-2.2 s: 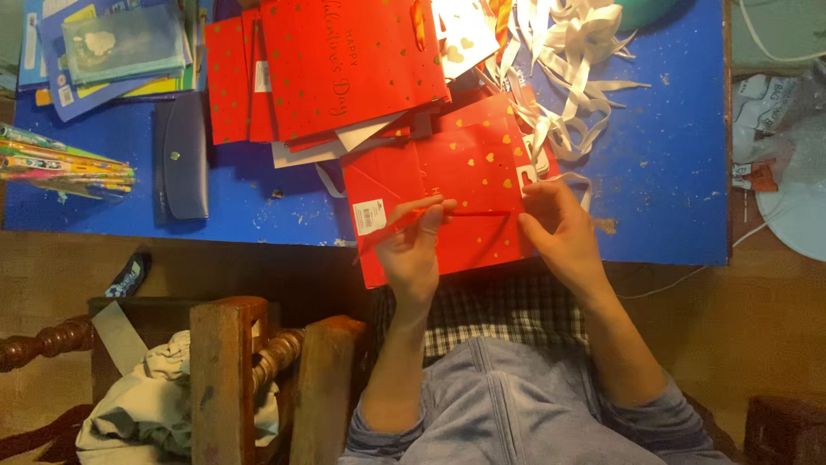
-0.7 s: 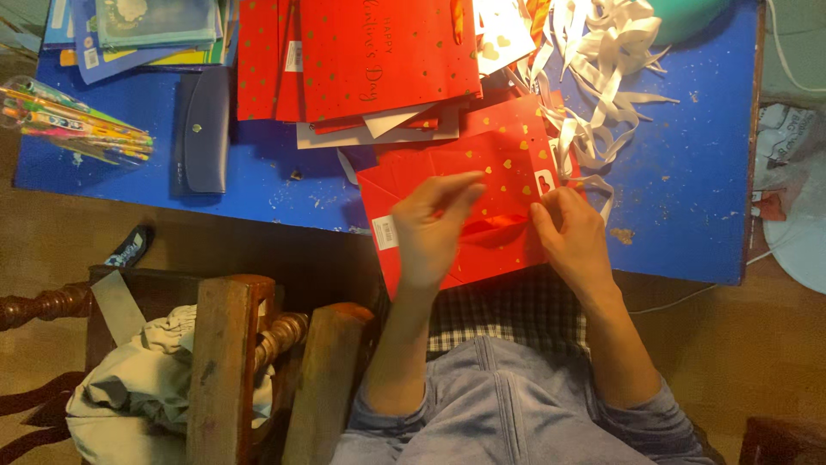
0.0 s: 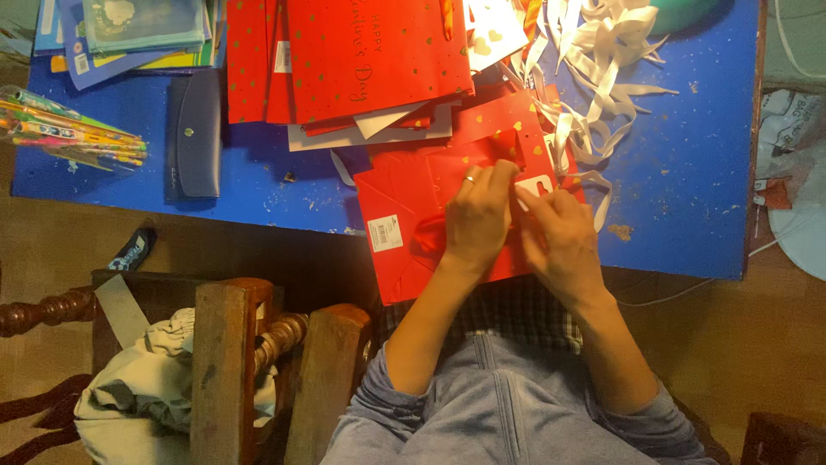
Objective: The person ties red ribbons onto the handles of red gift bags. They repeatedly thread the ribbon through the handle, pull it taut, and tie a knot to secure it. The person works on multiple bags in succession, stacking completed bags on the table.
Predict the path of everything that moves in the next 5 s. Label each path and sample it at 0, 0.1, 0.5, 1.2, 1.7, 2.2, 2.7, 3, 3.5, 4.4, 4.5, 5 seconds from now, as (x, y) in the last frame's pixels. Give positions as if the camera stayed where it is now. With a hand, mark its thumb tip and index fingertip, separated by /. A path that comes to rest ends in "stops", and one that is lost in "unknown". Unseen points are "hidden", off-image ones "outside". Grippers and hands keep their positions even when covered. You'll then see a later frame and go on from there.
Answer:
red gift bag with gold hearts: (441, 217) (440, 217) (439, 214) (451, 215) (460, 219) (457, 220) (455, 218) (455, 219) (446, 216) (455, 215) (453, 214) (456, 202)
red ribbon: (429, 230) (429, 220) (429, 228) (506, 213) (502, 205) (506, 199) (505, 202) (515, 191) (536, 179) (578, 169) (580, 169) (578, 188)
left hand: (507, 183)/(509, 176) (505, 188)/(513, 175) (502, 190)/(510, 163) (503, 203)/(502, 175) (481, 188)/(486, 169) (476, 187)/(485, 173) (486, 186)/(495, 173) (499, 200)/(500, 169) (498, 211)/(492, 176) (522, 200)/(505, 167) (536, 210)/(515, 174) (525, 214)/(514, 171)
right hand: (525, 224)/(520, 190) (522, 228)/(515, 196) (520, 189)/(520, 173) (536, 182)/(536, 172) (548, 188)/(550, 168) (553, 184)/(558, 164) (544, 187)/(544, 188) (576, 164)/(566, 173) (577, 164)/(569, 167) (622, 156)/(609, 160) (626, 160)/(613, 160) (622, 183)/(615, 177)

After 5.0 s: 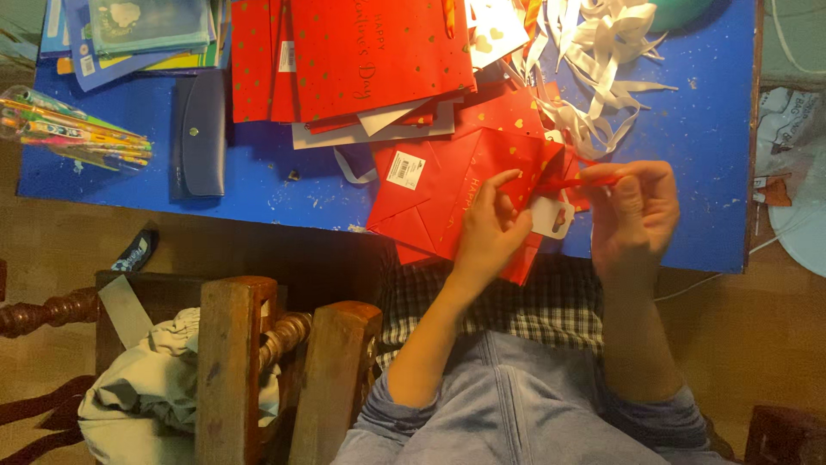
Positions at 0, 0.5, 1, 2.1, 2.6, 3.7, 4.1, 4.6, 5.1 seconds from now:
red gift bag with gold hearts: (458, 200) (459, 227) (465, 215) (431, 137) (404, 43) stops
red gift bag with gold hearts: (471, 114) (471, 114) (471, 114) (471, 114) (471, 114) (471, 114) (471, 114) (471, 114) (462, 176)
red ribbon: (581, 181) (549, 184) (516, 187) (517, 117) (472, 2) stops
bunch of red and white ribbons: (596, 71) (596, 71) (596, 71) (596, 71) (596, 71) (596, 71) (596, 71) (592, 8) (582, 104)
left hand: (527, 212)/(515, 169) (512, 224)/(509, 173) (491, 218)/(481, 176) (481, 225)/(460, 210) (504, 213)/(504, 192) (529, 153)/(517, 110) (533, 109)/(521, 58) (528, 106)/(523, 64) (538, 196)/(538, 154)
right hand: (623, 179)/(616, 173) (512, 237)/(519, 243) (591, 205)/(577, 191) (533, 155)/(524, 134) (536, 137)/(520, 116) (497, 84)/(512, 24) outside (513, 52)/(510, 26) (609, 167)/(598, 134)

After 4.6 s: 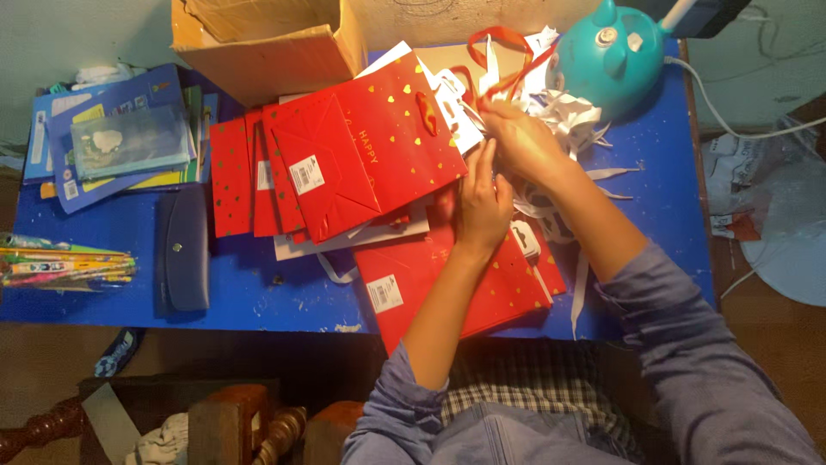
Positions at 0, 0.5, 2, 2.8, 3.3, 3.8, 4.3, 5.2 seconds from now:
red gift bag with gold hearts: (445, 274) (443, 263) (427, 268) (417, 281) (418, 282) (427, 283) stops
red ribbon: hidden hidden (525, 179) (551, 249) (551, 252) (559, 263) (462, 297) (436, 323)
bunch of red and white ribbons: (542, 110) (548, 182) (558, 167) (568, 184) stops
left hand: (500, 175)/(490, 140) (521, 263)/(514, 224) (500, 299)/(483, 258) (460, 298)/(462, 280) (466, 296)/(471, 290) (468, 295)/(444, 259) (443, 284)/(420, 257) (445, 288)/(451, 282)
right hand: (479, 129)/(473, 107) (583, 229)/(569, 198) (532, 154)/(531, 149) (487, 292)/(488, 285) (481, 301)/(486, 293) (491, 298)/(494, 291) (496, 293)/(493, 290) (496, 301)/(488, 289)

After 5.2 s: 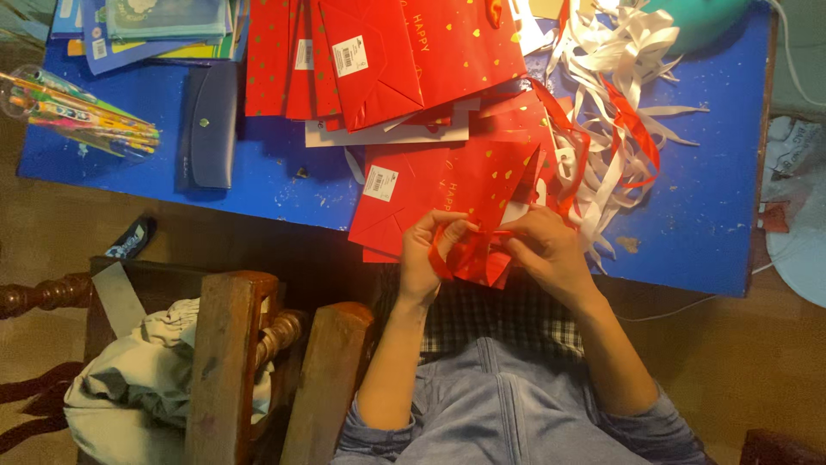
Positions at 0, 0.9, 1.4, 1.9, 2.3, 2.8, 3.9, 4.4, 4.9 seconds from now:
red gift bag with gold hearts: (445, 204) (467, 204) (458, 204) (458, 205) (456, 207) (463, 210) stops
red ribbon: (445, 256) (423, 275) (488, 246) (501, 232) (508, 239) (510, 223) (507, 214) (508, 207) (515, 200)
left hand: (461, 222)/(468, 218) (387, 306)/(401, 272) (482, 193)/(485, 171) (510, 198)/(510, 190) (514, 207)/(510, 206) (512, 206)/(512, 213) (497, 190)/(501, 222) (483, 187)/(500, 202) (486, 188)/(501, 189)
right hand: (509, 244)/(503, 231) (531, 226)/(535, 217) (528, 231)/(540, 184) (525, 234)/(537, 184) (543, 223)/(539, 193) (553, 193)/(553, 190) (581, 188)/(582, 186) (557, 208)/(567, 191) (577, 195)/(582, 194)

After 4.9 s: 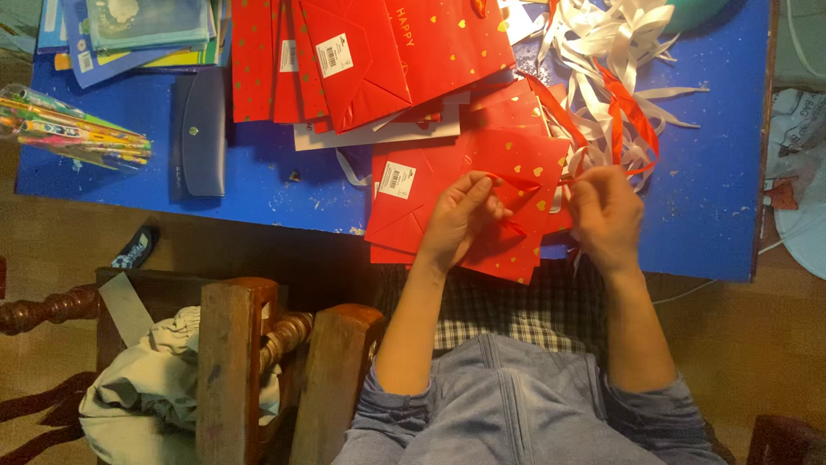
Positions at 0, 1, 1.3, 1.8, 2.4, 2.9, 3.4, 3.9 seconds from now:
red gift bag with gold hearts: (465, 207) (464, 205) (463, 204) (450, 199) (460, 213) (448, 238) (452, 201) (445, 213)
red ribbon: (514, 191) (578, 177) (613, 169) (500, 171) (470, 193) hidden hidden hidden
left hand: (484, 180)/(500, 180) (511, 188)/(516, 172) (550, 219)/(526, 173) (496, 211)/(490, 169) (452, 229)/(444, 172) (504, 294)/(526, 256) (505, 230)/(505, 204) (532, 241)/(512, 190)
right hand: (578, 182)/(582, 181) (629, 165)/(620, 169) (677, 162)/(666, 159) (530, 205)/(516, 178) (525, 228)/(508, 208) (509, 237)/(507, 211) (525, 239)/(545, 188) (616, 223)/(615, 208)

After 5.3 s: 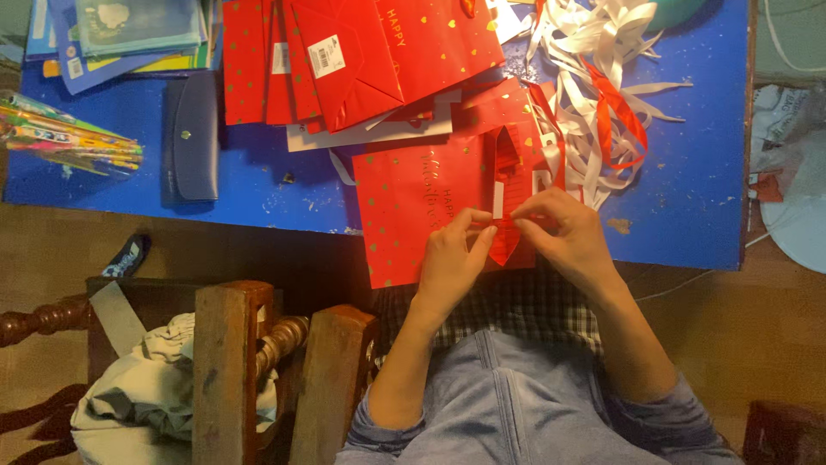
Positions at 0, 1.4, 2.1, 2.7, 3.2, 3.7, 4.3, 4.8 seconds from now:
red ribbon: (516, 217) (498, 228) (481, 213) (465, 209) (465, 210) (502, 210) (492, 208) (469, 221)
left hand: (493, 227)/(488, 220) (480, 222)/(477, 213) (461, 203)/(463, 201) (464, 208)/(466, 202) (458, 215)/(465, 208) (501, 231)/(493, 229) (487, 229)/(482, 227) (459, 233)/(450, 232)
right hand: (519, 223)/(517, 214) (514, 236)/(509, 222) (514, 237)/(514, 226) (518, 238)/(517, 230) (518, 225)/(530, 227) (515, 225)/(531, 227) (509, 228)/(519, 225) (512, 226)/(518, 216)

